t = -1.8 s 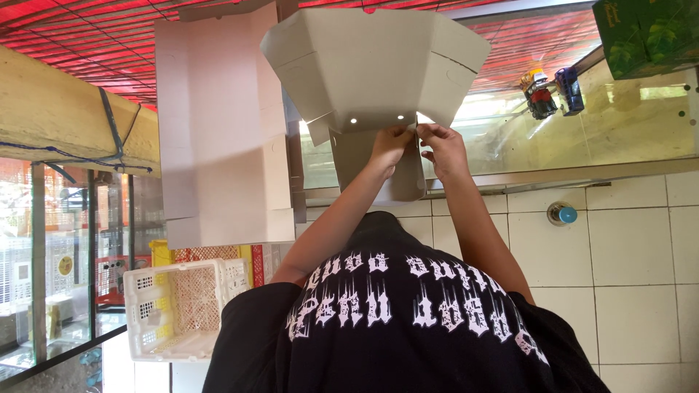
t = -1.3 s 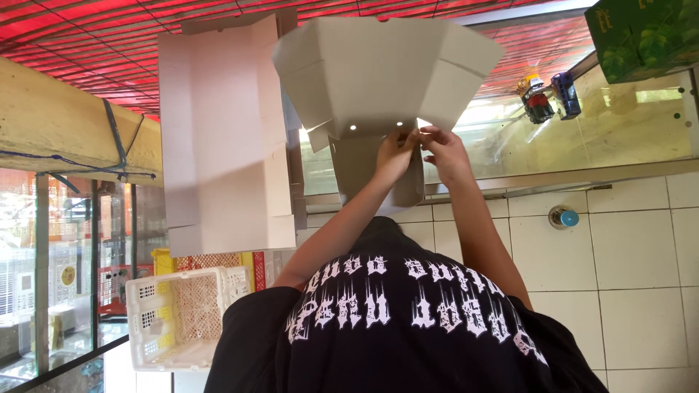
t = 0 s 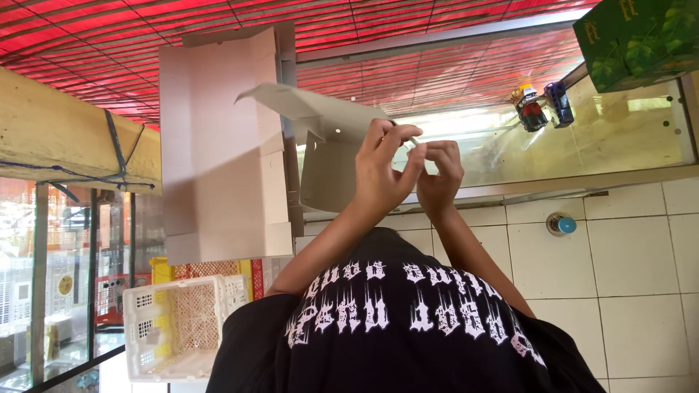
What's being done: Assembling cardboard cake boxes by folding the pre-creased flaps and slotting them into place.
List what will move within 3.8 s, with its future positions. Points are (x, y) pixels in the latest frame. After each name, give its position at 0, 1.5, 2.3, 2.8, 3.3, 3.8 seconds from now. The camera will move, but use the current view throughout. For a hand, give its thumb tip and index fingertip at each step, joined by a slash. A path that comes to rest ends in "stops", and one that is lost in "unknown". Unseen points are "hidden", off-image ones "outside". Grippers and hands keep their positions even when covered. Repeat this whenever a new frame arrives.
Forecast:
green cardboard cake box: (339, 142) (348, 126) (343, 132) stops
left hand: (423, 146)/(418, 131) (384, 143)/(377, 141) (401, 155)/(399, 148) (389, 147)/(391, 134) (393, 150)/(393, 136) (394, 149)/(384, 123)
right hand: (411, 153)/(417, 153) (408, 142)/(415, 142) (407, 146)/(412, 143) (401, 150)/(404, 145) (400, 152)/(409, 149) (394, 157)/(406, 153)

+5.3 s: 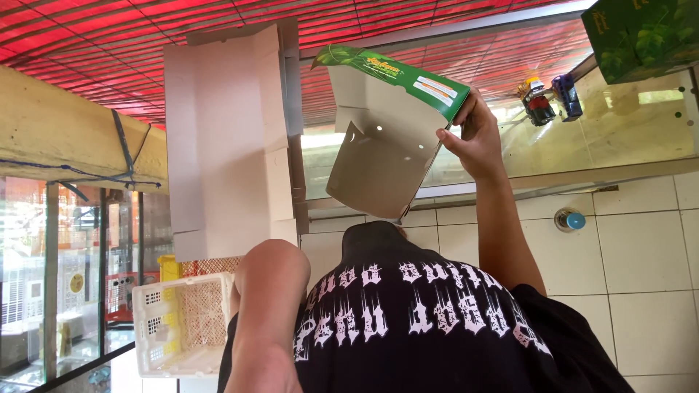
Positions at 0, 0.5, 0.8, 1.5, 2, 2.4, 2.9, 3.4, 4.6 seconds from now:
green cardboard cake box: (391, 129) (393, 130) (393, 130) (396, 133) (408, 139) (412, 140) (407, 130) (407, 126) (429, 127)
left hand: (352, 151)/(351, 116) (310, 130)/(298, 103) (304, 136)/(287, 110) (344, 96)/(330, 67) (352, 137)/(358, 114) (356, 143)/(356, 131) (346, 133)/(347, 127) (345, 133)/(343, 119) (380, 137)/(376, 130)
right hand: (438, 130)/(461, 123) (437, 133)/(461, 126) (440, 134)/(465, 125) (466, 131)/(485, 121) (460, 147)/(444, 158) (409, 139)/(408, 132) (413, 137)/(413, 128) (405, 131)/(409, 123) (385, 142)/(392, 123)

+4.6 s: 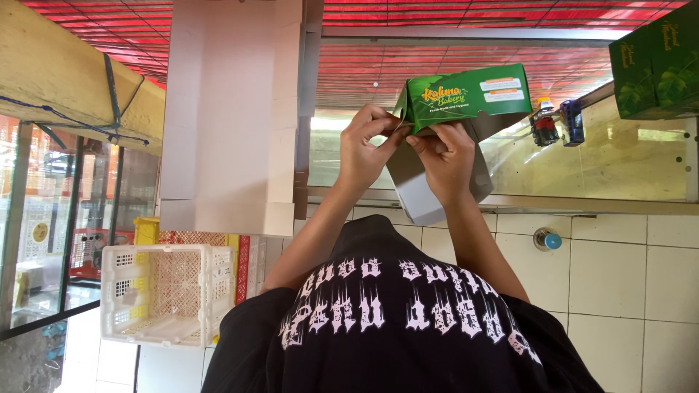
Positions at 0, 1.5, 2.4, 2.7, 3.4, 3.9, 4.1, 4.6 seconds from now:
green cardboard cake box: (457, 129) (464, 129) (461, 129) (455, 129) (459, 116) (479, 106) (486, 104) (466, 122)
left hand: (404, 131)/(403, 124) (411, 135)/(410, 125) (408, 136)/(400, 118) (403, 143)/(390, 115) (398, 155)/(395, 131) (393, 160)/(398, 137) (386, 149)/(392, 135) (396, 133)/(397, 138)
right hand: (408, 137)/(419, 119) (421, 128)/(425, 111) (409, 134)/(409, 115) (400, 127)/(404, 109) (396, 132)/(408, 125) (432, 112)/(435, 109) (447, 112)/(452, 110) (424, 138)/(422, 122)

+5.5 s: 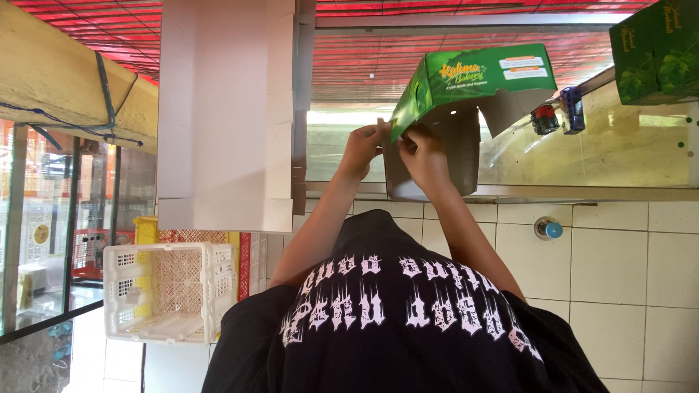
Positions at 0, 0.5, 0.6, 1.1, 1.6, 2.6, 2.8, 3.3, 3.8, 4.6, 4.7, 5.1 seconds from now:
green cardboard cake box: (453, 115) (446, 114) (443, 110) (455, 119) (452, 120) (456, 122) (456, 122) (455, 124) (446, 122) (422, 114) (420, 113) (413, 113)
left hand: (386, 127)/(392, 134) (380, 121)/(383, 130) (378, 121)/(378, 125) (387, 127)/(385, 129) (384, 128)/(389, 132) (389, 132)/(390, 138) (389, 133)/(389, 139) (388, 129)/(390, 128) (386, 143)/(390, 128) (366, 121)/(364, 102) (364, 122)/(365, 101) (355, 120)/(358, 103)
right hand: (399, 141)/(401, 134) (400, 146)/(396, 122) (403, 133)/(401, 116) (402, 122)/(402, 119) (402, 127)/(400, 124) (403, 130)/(409, 120) (402, 128)/(409, 120) (401, 129)/(406, 122) (397, 132)/(397, 125) (466, 139)/(463, 132) (477, 135)/(492, 129) (455, 131)/(461, 113)

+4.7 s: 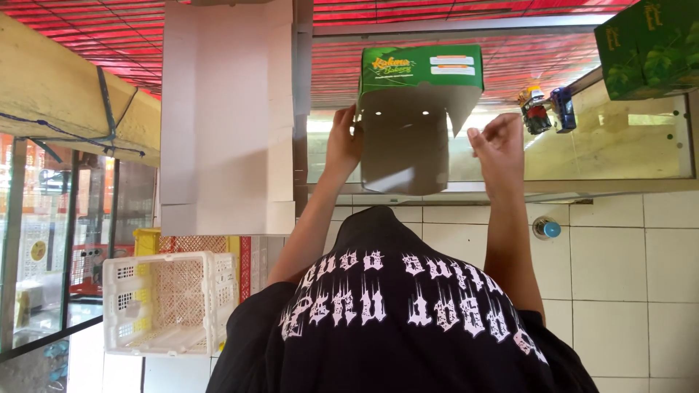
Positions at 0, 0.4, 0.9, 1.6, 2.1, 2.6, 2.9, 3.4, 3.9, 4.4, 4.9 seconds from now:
green cardboard cake box: (412, 114) (405, 114) (399, 150) (398, 152) (400, 154) (395, 149) (395, 150) (395, 150) (396, 149) (396, 142) (396, 134)
left hand: (357, 125)/(358, 104) (349, 123)/(351, 106) (345, 143)/(348, 118) (350, 140)/(351, 117) (342, 150)/(339, 145) (353, 151)/(333, 133) (355, 158)/(337, 136) (357, 169)/(347, 138) (357, 173)/(350, 138) (359, 163)/(350, 136) (362, 156)/(352, 138)
right hand: (469, 133)/(483, 127) (447, 130)/(452, 112) (443, 146)/(444, 123) (432, 147)/(436, 137) (451, 158)/(449, 140) (437, 159)/(440, 137) (433, 163)/(437, 140) (427, 172)/(435, 146) (426, 175)/(436, 149) (428, 166)/(442, 145) (429, 157)/(438, 143)

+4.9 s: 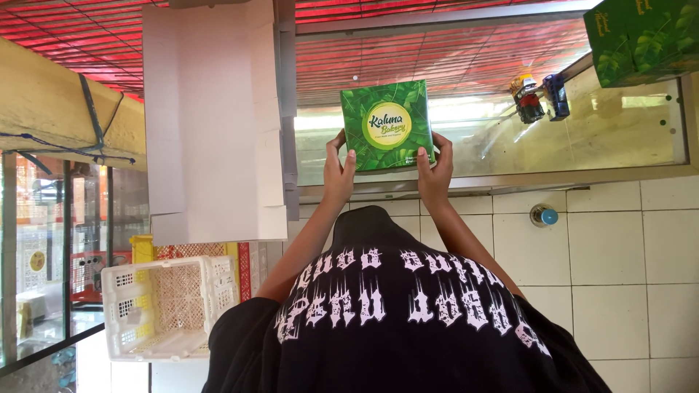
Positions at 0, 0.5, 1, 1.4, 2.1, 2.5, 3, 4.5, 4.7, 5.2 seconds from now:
green cardboard cake box: (387, 127) (391, 125) (493, 138) (613, 138) (682, 143) outside outside (585, 320) stops
flat cardboard box blank: (213, 122) (213, 122) (213, 122) (213, 122) (213, 122) (213, 122) (213, 122) (213, 122) (216, 138) (195, 136)
left hand: (354, 150)/(343, 132) (350, 150)/(339, 133) (434, 180)/(425, 143) (504, 198)/(531, 155) (544, 192)/(588, 159) (572, 193)/(616, 160) (581, 188)/(623, 153) (277, 183)/(264, 167) (256, 182)/(252, 170) (216, 192)/(216, 179)
right hand: (421, 148)/(430, 133) (420, 148)/(429, 132) (513, 153)/(526, 151) (610, 167)/(652, 173) (641, 190)/(657, 206) (653, 172)/(675, 188) (660, 159)/(668, 174) (354, 209)/(357, 187) (349, 211)/(349, 189) (347, 206)/(342, 186)

